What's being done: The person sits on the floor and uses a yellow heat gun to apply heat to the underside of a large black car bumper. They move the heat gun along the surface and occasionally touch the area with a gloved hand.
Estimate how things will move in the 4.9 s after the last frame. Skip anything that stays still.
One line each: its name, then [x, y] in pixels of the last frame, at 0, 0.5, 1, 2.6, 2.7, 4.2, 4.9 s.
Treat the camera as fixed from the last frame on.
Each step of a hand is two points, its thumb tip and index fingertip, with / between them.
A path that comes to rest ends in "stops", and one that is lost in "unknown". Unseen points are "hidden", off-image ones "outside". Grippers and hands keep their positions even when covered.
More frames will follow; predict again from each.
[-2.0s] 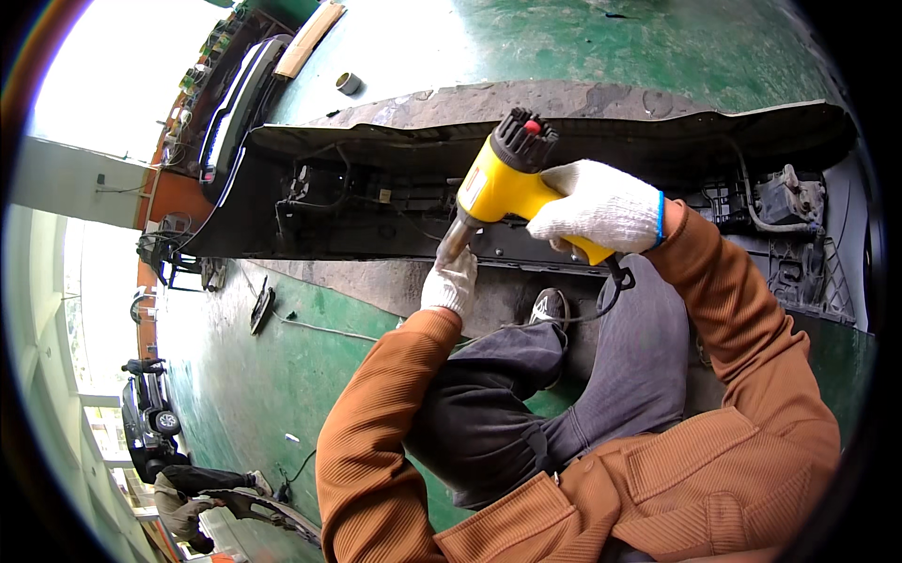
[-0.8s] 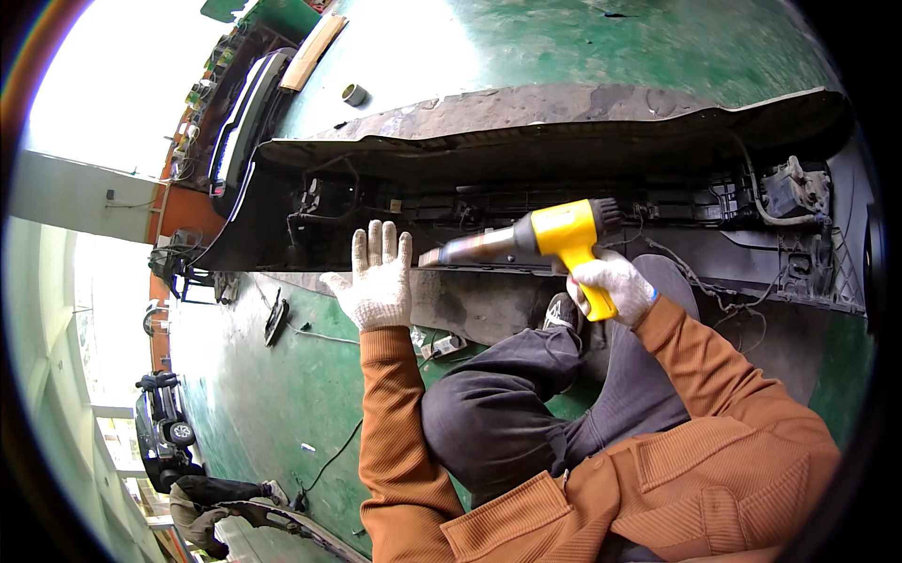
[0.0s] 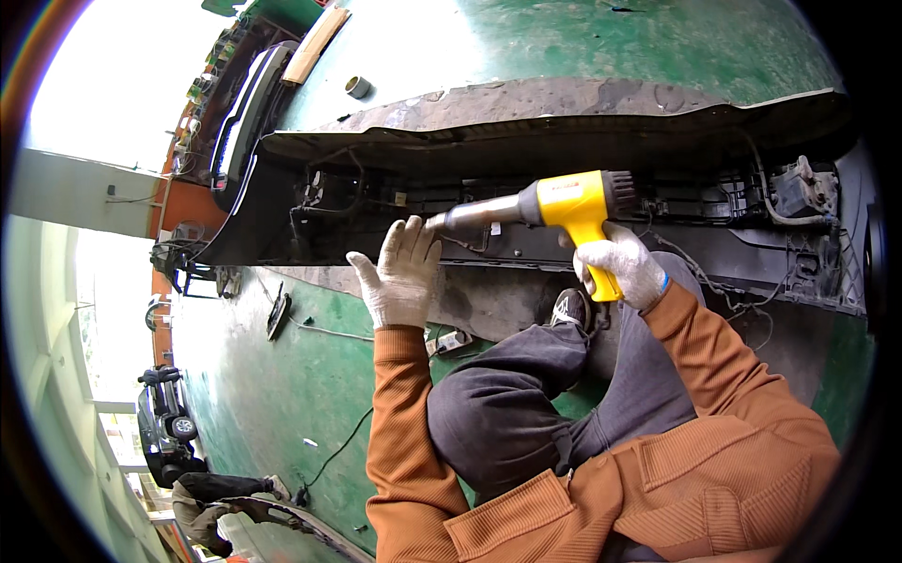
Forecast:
yellow heat gun: [571, 201] [579, 193] [579, 205] [596, 192] [593, 201] [582, 216] [572, 239]
left hand: [345, 256]/[400, 222] [355, 250]/[403, 245] [396, 250]/[387, 278] [477, 255]/[444, 213] [479, 255]/[447, 214] [355, 254]/[398, 223] [348, 264]/[388, 227]
right hand: [582, 254]/[569, 248] [590, 251]/[578, 243] [593, 264]/[581, 255] [621, 254]/[606, 245] [623, 255]/[607, 245] [598, 272]/[590, 264] [594, 280]/[588, 274]

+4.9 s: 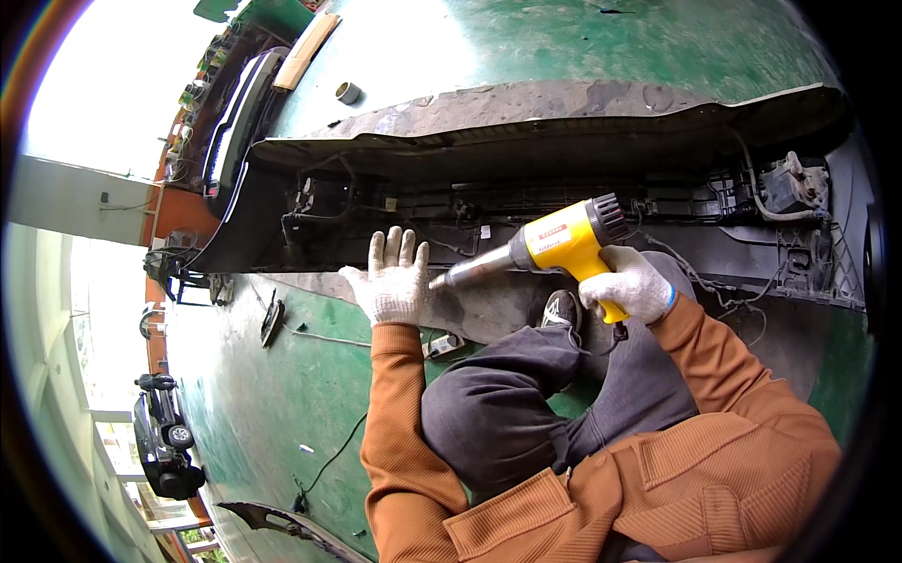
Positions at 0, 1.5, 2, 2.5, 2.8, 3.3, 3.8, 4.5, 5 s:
yellow heat gun: [562, 241] [559, 196] [554, 191] [556, 201] [554, 212] [556, 205] [546, 208] [552, 218] [551, 205]
left hand: [341, 268]/[380, 231] [359, 249]/[395, 213] [384, 247]/[397, 208] [347, 258]/[376, 216] [336, 262]/[377, 219] [335, 265]/[380, 224] [362, 253]/[382, 215] [339, 264]/[396, 229] [348, 259]/[397, 221]
right hand: [585, 280]/[579, 275] [572, 254]/[567, 249] [571, 245]/[567, 242] [587, 252]/[578, 249] [594, 262]/[580, 250] [588, 258]/[574, 246] [572, 263]/[564, 256] [584, 270]/[568, 255] [577, 260]/[566, 253]

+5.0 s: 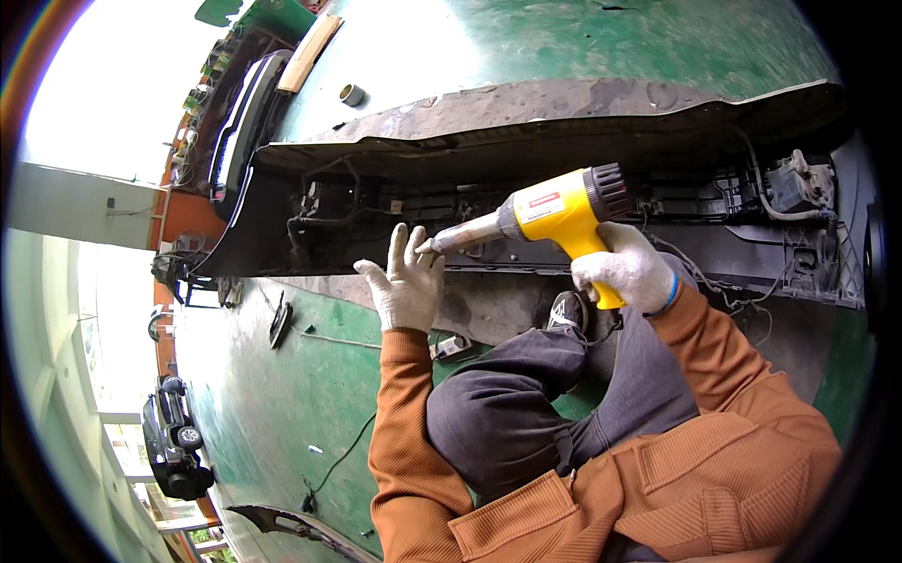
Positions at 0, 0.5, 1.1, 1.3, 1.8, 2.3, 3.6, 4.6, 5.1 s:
yellow heat gun: [552, 210] [572, 193] [570, 184] [562, 178] [580, 192] [573, 200] [563, 200] [574, 207] [566, 212]
left hand: [353, 264]/[401, 226] [435, 257]/[416, 223] [443, 262]/[431, 220] [443, 265]/[438, 222] [422, 249]/[389, 236] [437, 247]/[379, 215] [366, 268]/[436, 234] [474, 299]/[438, 230] [472, 278]/[443, 229]
right hand: [579, 264]/[569, 257] [593, 242]/[581, 238] [592, 241]/[578, 233] [586, 237]/[582, 236] [605, 245]/[588, 239] [597, 253]/[589, 252] [582, 256]/[561, 248] [606, 257]/[596, 253] [612, 259]/[603, 252]

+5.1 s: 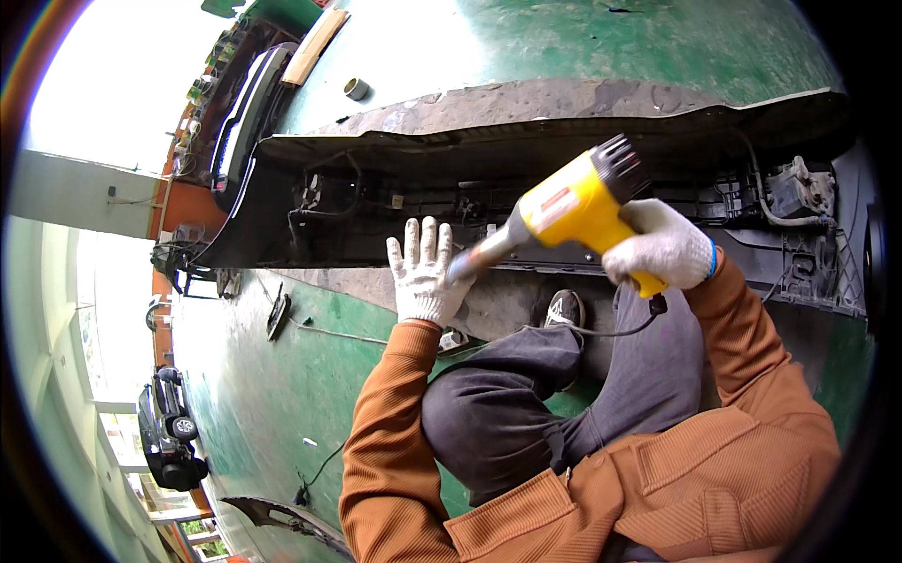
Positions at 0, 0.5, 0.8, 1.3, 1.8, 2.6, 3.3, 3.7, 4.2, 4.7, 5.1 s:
yellow heat gun: [564, 207] [568, 213] [555, 238] [567, 226] [573, 210] [590, 192] [541, 184] [529, 177] [573, 201] [570, 204] [564, 191]
left hand: [469, 273]/[442, 223] [366, 248]/[398, 232] [381, 255]/[383, 283] [388, 248]/[398, 255] [376, 249]/[383, 272] [458, 253]/[426, 215] [474, 264]/[457, 222] [475, 266]/[466, 228] [341, 273]/[370, 232] [349, 271]/[377, 232] [344, 264]/[378, 222]
right hand: [608, 255]/[599, 248] [593, 267]/[583, 261] [581, 291]/[569, 278] [585, 284]/[573, 272] [589, 269]/[575, 259] [607, 254]/[592, 244] [574, 248]/[566, 236] [568, 229]/[564, 219] [586, 246]/[568, 245] [586, 245]/[569, 241] [581, 252]/[568, 239]

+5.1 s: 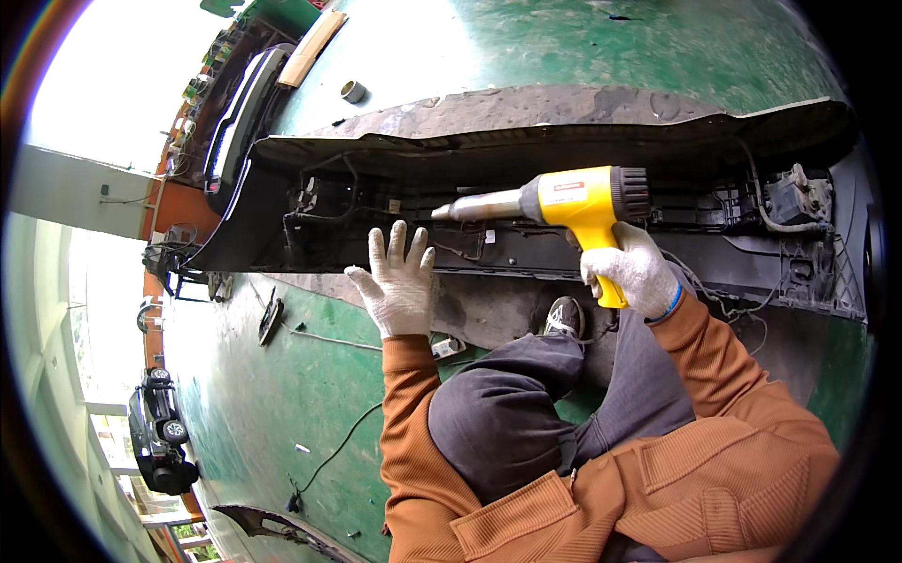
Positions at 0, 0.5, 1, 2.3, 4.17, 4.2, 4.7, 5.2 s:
yellow heat gun: [574, 198] [573, 205] [565, 193] [483, 206] [467, 218] [469, 221] [466, 213] [464, 214]
left hand: [344, 270]/[379, 227] [405, 251]/[413, 247] [511, 262]/[510, 250] [504, 251]/[512, 231] [472, 255]/[486, 235] [476, 259]/[490, 240] [476, 247]/[489, 224] [475, 254]/[488, 233]
right hand: [590, 259]/[576, 247] [590, 267]/[575, 261] [566, 243]/[561, 236] [670, 146]/[623, 144] [671, 148]/[623, 145] [670, 149]/[622, 146] [647, 165]/[610, 155] [626, 203]/[609, 155]

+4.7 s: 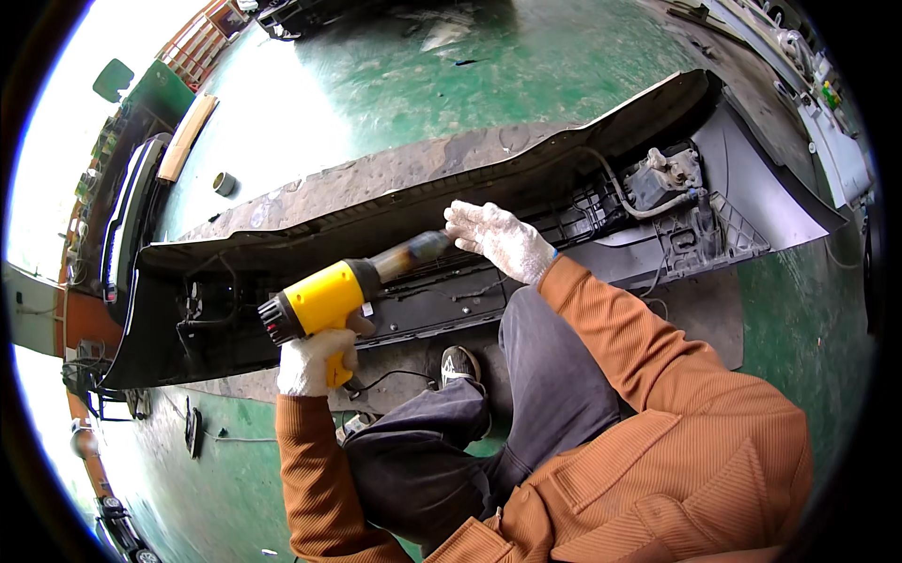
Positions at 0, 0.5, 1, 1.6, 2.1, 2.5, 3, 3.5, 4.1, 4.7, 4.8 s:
yellow heat gun: [323, 298] [321, 300] [333, 309] [315, 285] [319, 286] [286, 298] [282, 292] [270, 299] [295, 304] [303, 306] [283, 288]
left hand: [338, 328]/[347, 304] [339, 335]/[347, 312] [347, 349]/[356, 324] [335, 330]/[343, 304] [339, 333]/[347, 308] [315, 334]/[325, 301] [312, 331]/[326, 298] [302, 338]/[312, 303] [325, 346]/[333, 311] [326, 340]/[334, 312] [314, 325]/[320, 296]
right hand: [489, 205]/[454, 205] [479, 246]/[453, 205] [479, 241]/[449, 213] [472, 264]/[447, 248] [464, 266]/[445, 251] [531, 144]/[503, 131] [535, 132]/[501, 111] [525, 139]/[485, 126] [462, 181]/[444, 166] [460, 210]/[446, 178] [463, 209]/[449, 182]

